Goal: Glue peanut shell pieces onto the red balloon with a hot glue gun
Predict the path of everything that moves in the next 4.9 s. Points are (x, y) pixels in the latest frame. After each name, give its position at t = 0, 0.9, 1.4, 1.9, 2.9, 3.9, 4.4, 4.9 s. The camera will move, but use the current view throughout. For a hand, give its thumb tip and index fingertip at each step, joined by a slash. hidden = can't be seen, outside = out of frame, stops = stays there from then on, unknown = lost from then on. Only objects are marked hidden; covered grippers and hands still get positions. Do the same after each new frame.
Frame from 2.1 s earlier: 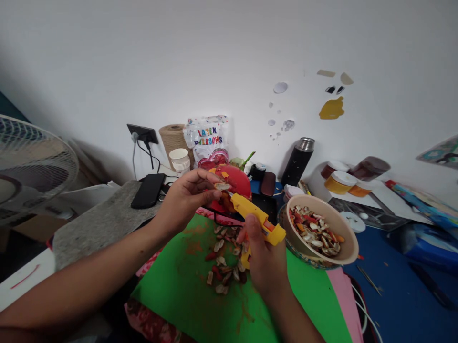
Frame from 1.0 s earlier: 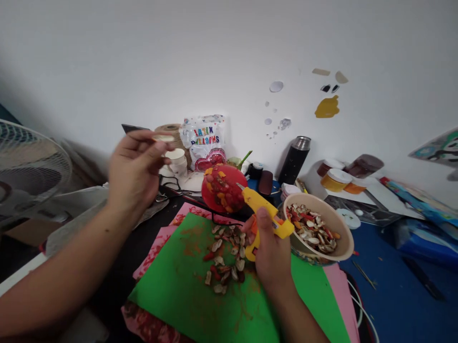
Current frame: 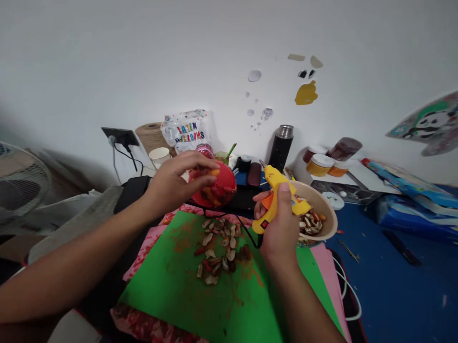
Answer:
yellow hot glue gun: (280, 191) (276, 189) (269, 190) (267, 189) (262, 190) (260, 191) (265, 192) (265, 192)
left hand: (216, 176)/(217, 170) (227, 183)/(230, 184) (225, 181)/(226, 182) (222, 179)/(225, 178) (222, 178)/(218, 180) (213, 169)/(217, 166) (176, 128)/(158, 121) (175, 161)/(170, 156)
right hand: (286, 178)/(256, 200) (279, 177)/(250, 200) (268, 178)/(245, 205) (264, 183)/(244, 205) (256, 185)/(236, 205) (252, 186)/(237, 207) (261, 182)/(242, 204) (262, 181)/(243, 203)

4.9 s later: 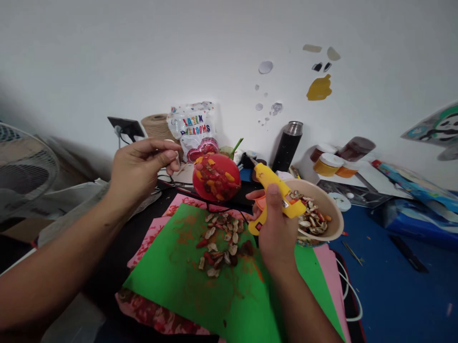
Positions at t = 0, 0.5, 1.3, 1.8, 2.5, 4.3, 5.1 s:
yellow hot glue gun: (273, 189) (269, 190) (263, 191) (262, 190) (267, 188) (266, 192) (275, 192)
peanut shell piece: hidden hidden hidden hidden (224, 182) (233, 212) (237, 241)
left hand: (182, 153)/(177, 147) (179, 187)/(188, 182) (199, 243)/(202, 244) (212, 243)/(214, 246) (228, 186)/(224, 181) (235, 213)/(236, 209) (242, 241)/(239, 233)
right hand: (272, 177)/(249, 200) (267, 178)/(249, 199) (258, 180)/(245, 204) (254, 182)/(241, 201) (265, 180)/(244, 199) (271, 181)/(244, 196) (283, 181)/(250, 191)

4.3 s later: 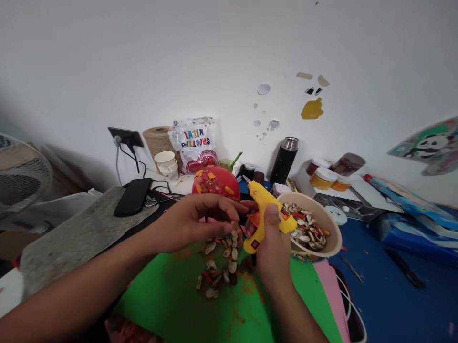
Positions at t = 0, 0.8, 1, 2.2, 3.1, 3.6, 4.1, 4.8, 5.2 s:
yellow hot glue gun: (267, 208) (276, 207) (275, 204) (248, 214) stops
peanut shell piece: (235, 229) (240, 260) (235, 310) (218, 187) (220, 190) (220, 190) (219, 188) (217, 184) (214, 182)
left hand: (237, 229)/(238, 225) (244, 259)/(241, 250) (248, 321)/(246, 307) (222, 191)/(217, 184) (222, 192)/(220, 187) (221, 192)/(219, 185) (219, 190)/(217, 184) (218, 188)/(213, 181) (217, 185)/(212, 179)
right hand: (272, 198)/(244, 210) (283, 198)/(250, 205) (286, 194)/(249, 203) (247, 210)/(231, 237) (245, 210)/(236, 241) stops

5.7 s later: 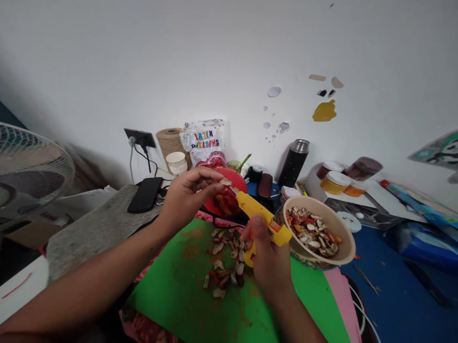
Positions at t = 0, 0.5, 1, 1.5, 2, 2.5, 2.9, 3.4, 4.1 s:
yellow hot glue gun: (257, 215) (254, 216) (254, 216) (255, 216) (256, 216) (254, 215) (269, 213) (288, 208) (295, 207)
peanut shell piece: (225, 182) (229, 185) (229, 186) (227, 185) (226, 184) (226, 184) (218, 174) (198, 155) hidden
left hand: (228, 185)/(221, 179) (230, 190)/(224, 183) (230, 189)/(224, 184) (229, 189)/(224, 182) (230, 188)/(223, 183) (228, 188)/(222, 182) (217, 170)/(211, 167) (199, 156)/(191, 151) (239, 178)/(238, 174)
right hand: (253, 212)/(244, 241) (251, 213)/(244, 245) (250, 212)/(245, 246) (251, 212)/(245, 245) (252, 211)/(247, 244) (252, 210)/(246, 241) (266, 202)/(250, 233) (292, 197)/(263, 221) (301, 194)/(267, 216)

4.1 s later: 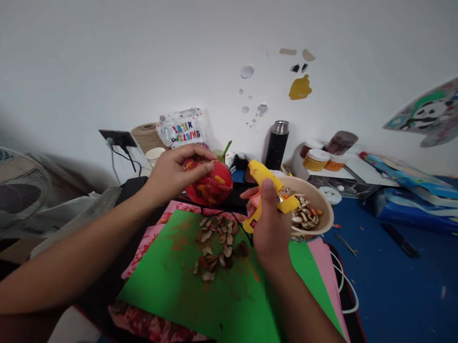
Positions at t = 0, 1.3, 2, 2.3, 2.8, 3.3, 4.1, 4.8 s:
yellow hot glue gun: (267, 185) (260, 185) (258, 185) (256, 185) (255, 186) (256, 189) (245, 190) (245, 190)
left hand: (214, 164)/(214, 161) (216, 169)/(217, 173) (221, 172)/(216, 178) (221, 174)/(216, 177) (183, 142)/(191, 150) (186, 200)/(189, 205) (206, 238)/(205, 234) (210, 238)/(209, 239)
right hand: (267, 171)/(244, 198) (255, 173)/(238, 201) (253, 173)/(236, 202) (250, 174)/(235, 202) (247, 178)/(234, 201) (250, 176)/(239, 198) (238, 181)/(230, 203) (237, 182)/(229, 205)

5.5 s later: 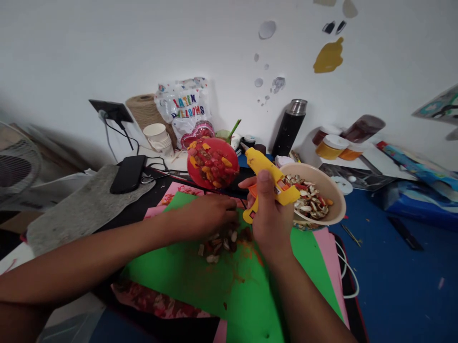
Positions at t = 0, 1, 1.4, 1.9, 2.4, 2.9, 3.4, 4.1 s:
peanut shell piece: hidden hidden hidden hidden hidden (216, 193) (227, 210) (235, 240)
small heap of peanut shells: (221, 238) (221, 227) (221, 222) (215, 221) stops
right hand: (258, 163)/(243, 188) (247, 169)/(235, 192) (248, 168)/(237, 192) (252, 168)/(240, 189) (253, 166)/(240, 190) (255, 171)/(235, 191) (265, 175)/(236, 178) (270, 166)/(242, 176)

